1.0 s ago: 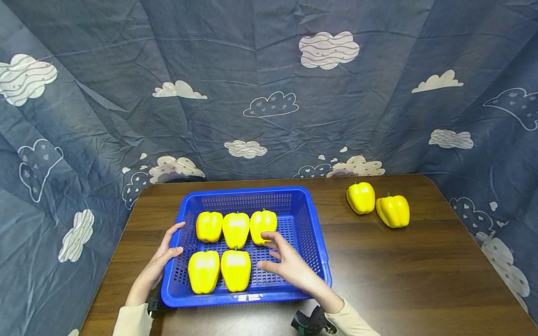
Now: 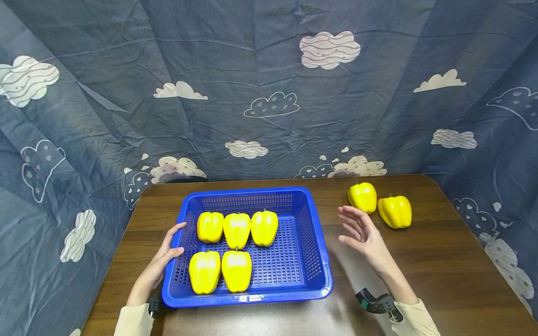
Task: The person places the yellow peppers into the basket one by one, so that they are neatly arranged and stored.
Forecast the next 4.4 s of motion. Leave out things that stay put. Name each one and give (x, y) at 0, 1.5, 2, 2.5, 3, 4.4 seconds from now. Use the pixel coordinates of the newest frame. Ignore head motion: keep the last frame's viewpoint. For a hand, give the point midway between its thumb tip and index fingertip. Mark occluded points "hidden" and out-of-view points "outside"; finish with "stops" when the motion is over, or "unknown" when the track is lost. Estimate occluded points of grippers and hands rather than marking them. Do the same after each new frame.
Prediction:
yellow bell pepper: (395, 211) (395, 210) (395, 211) (396, 210) (393, 205) (325, 218)
right hand: (348, 222) (410, 206) (406, 206) (407, 205) (407, 201) (342, 215)

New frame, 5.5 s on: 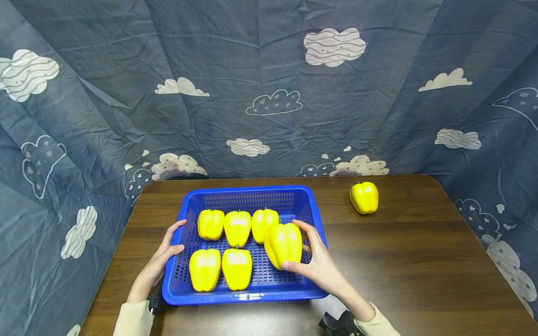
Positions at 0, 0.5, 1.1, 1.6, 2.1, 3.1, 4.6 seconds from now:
yellow bell pepper: (283, 245) (272, 255) (269, 261) (267, 268) stops
right hand: (294, 240) (281, 250) (278, 257) (279, 261) (280, 259) (307, 235) (356, 212)

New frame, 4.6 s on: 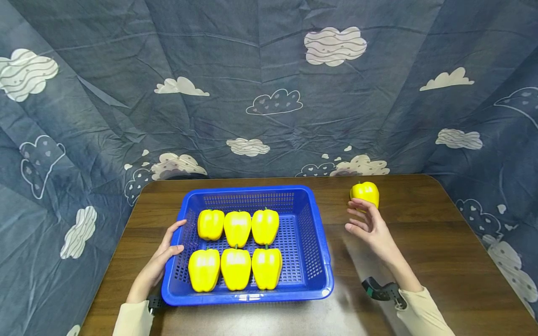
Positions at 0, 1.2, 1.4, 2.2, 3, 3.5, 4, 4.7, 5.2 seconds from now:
yellow bell pepper: (365, 195) (365, 195) (365, 195) (364, 197) (363, 202) (359, 199) (350, 199) (328, 206) (311, 216)
right hand: (356, 212) (380, 200) (382, 198) (378, 192) (375, 196) (374, 194) (365, 194) (345, 201) (326, 210)

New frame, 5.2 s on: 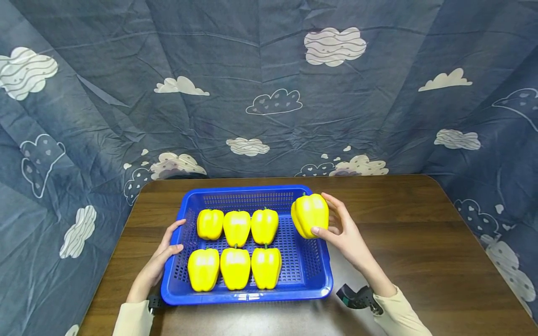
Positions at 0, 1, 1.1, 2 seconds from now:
yellow bell pepper: (310, 216) (289, 234) (288, 235) (287, 242)
right hand: (325, 210) (298, 229) (297, 230) (296, 237)

